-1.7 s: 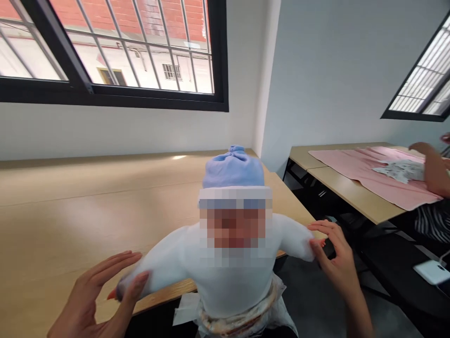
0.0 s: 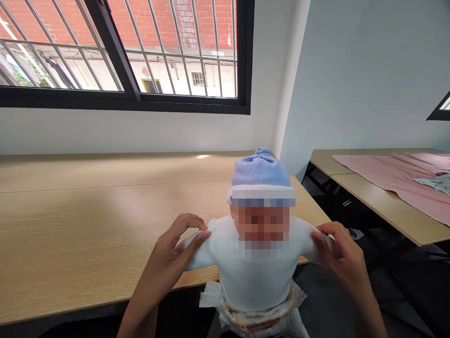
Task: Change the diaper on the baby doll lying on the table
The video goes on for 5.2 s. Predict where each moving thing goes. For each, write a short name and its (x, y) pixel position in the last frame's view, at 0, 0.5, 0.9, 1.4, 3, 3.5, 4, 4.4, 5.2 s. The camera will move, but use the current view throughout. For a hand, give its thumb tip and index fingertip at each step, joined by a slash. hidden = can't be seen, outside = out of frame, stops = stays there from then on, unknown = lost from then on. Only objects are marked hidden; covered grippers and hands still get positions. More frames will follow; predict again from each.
left hand: (210, 230)/(203, 235) (208, 226)/(206, 229) (212, 220)/(206, 232) (211, 218)/(206, 227) unknown
right hand: (313, 235)/(314, 237) (316, 230)/(316, 237) (310, 223)/(301, 225) (306, 220)/(305, 232) (317, 215)/(319, 238) (322, 214)/(328, 240) (374, 258)/(351, 258) (302, 281)/(293, 283) (297, 273)/(294, 263)

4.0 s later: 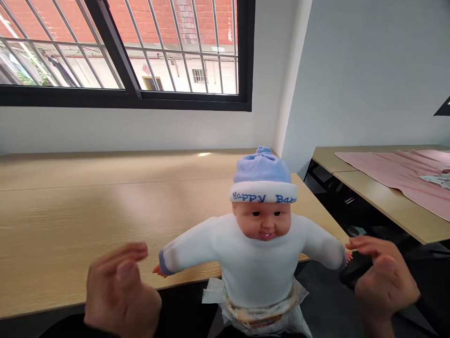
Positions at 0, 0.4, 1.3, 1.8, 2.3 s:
left hand: (139, 259)/(155, 259) (215, 290)/(223, 282) (238, 325)/(231, 329) (231, 313)/(225, 306) (230, 313)/(229, 313)
right hand: (379, 257)/(354, 256) (304, 279)/(295, 280) (299, 271)/(296, 260) (313, 311)/(321, 301) (289, 317)/(298, 301)

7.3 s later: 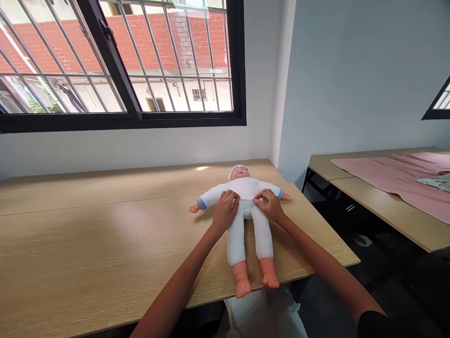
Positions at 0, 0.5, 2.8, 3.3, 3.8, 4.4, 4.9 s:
right hand: (256, 199)/(256, 201) (256, 202)/(255, 201) (245, 201)/(247, 197) (247, 201)/(251, 200) (250, 202)/(254, 202) (253, 203)/(254, 202) (253, 197)/(251, 199)

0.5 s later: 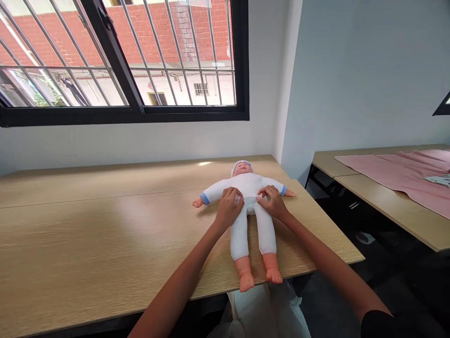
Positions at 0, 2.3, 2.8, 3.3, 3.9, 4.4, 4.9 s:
right hand: (259, 198)/(258, 197) (247, 197)/(250, 193) (250, 197)/(253, 196) (253, 198)/(256, 198) (255, 199)/(257, 198) (256, 193)/(254, 195) (252, 201)/(250, 189)

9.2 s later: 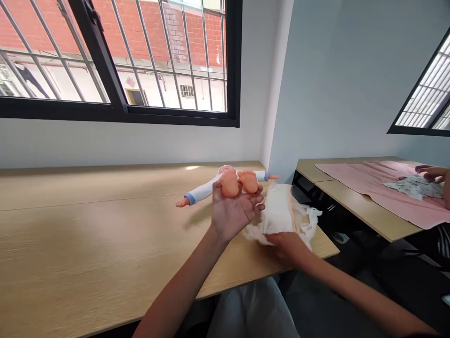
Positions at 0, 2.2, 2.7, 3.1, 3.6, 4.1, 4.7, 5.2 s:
baby doll in white outfit and blue hat: (232, 182) (234, 204) stops
white printed diaper: (280, 216) hidden (236, 234) stops
left hand: (226, 172)/(250, 182) (220, 243)/(236, 246) (222, 253)/(240, 251) (202, 246)/(197, 239) (243, 202)/(246, 193) (222, 187)/(231, 199) (224, 191)/(217, 199) (220, 193)/(216, 200)

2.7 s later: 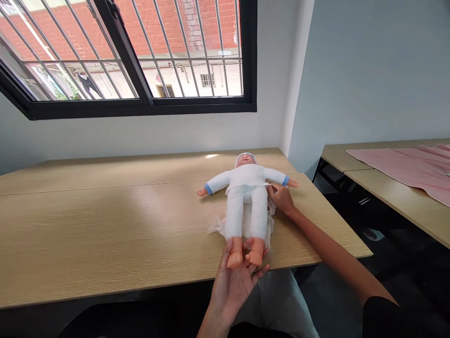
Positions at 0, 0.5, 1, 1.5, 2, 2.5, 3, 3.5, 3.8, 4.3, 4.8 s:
white printed diaper: (247, 222) (247, 222) (247, 222) (247, 222) (247, 222) (247, 222) (247, 222) (247, 222) (249, 226) (250, 219) (256, 205)
left hand: (235, 240)/(253, 240) (214, 233)/(209, 225) (257, 191)/(261, 182) (234, 175)/(244, 187) (238, 179)/(231, 187) stops
right hand: (269, 187)/(269, 195) (269, 189)/(268, 186) (267, 188)/(267, 186) (263, 191)/(261, 183) (267, 186)/(266, 187) unknown

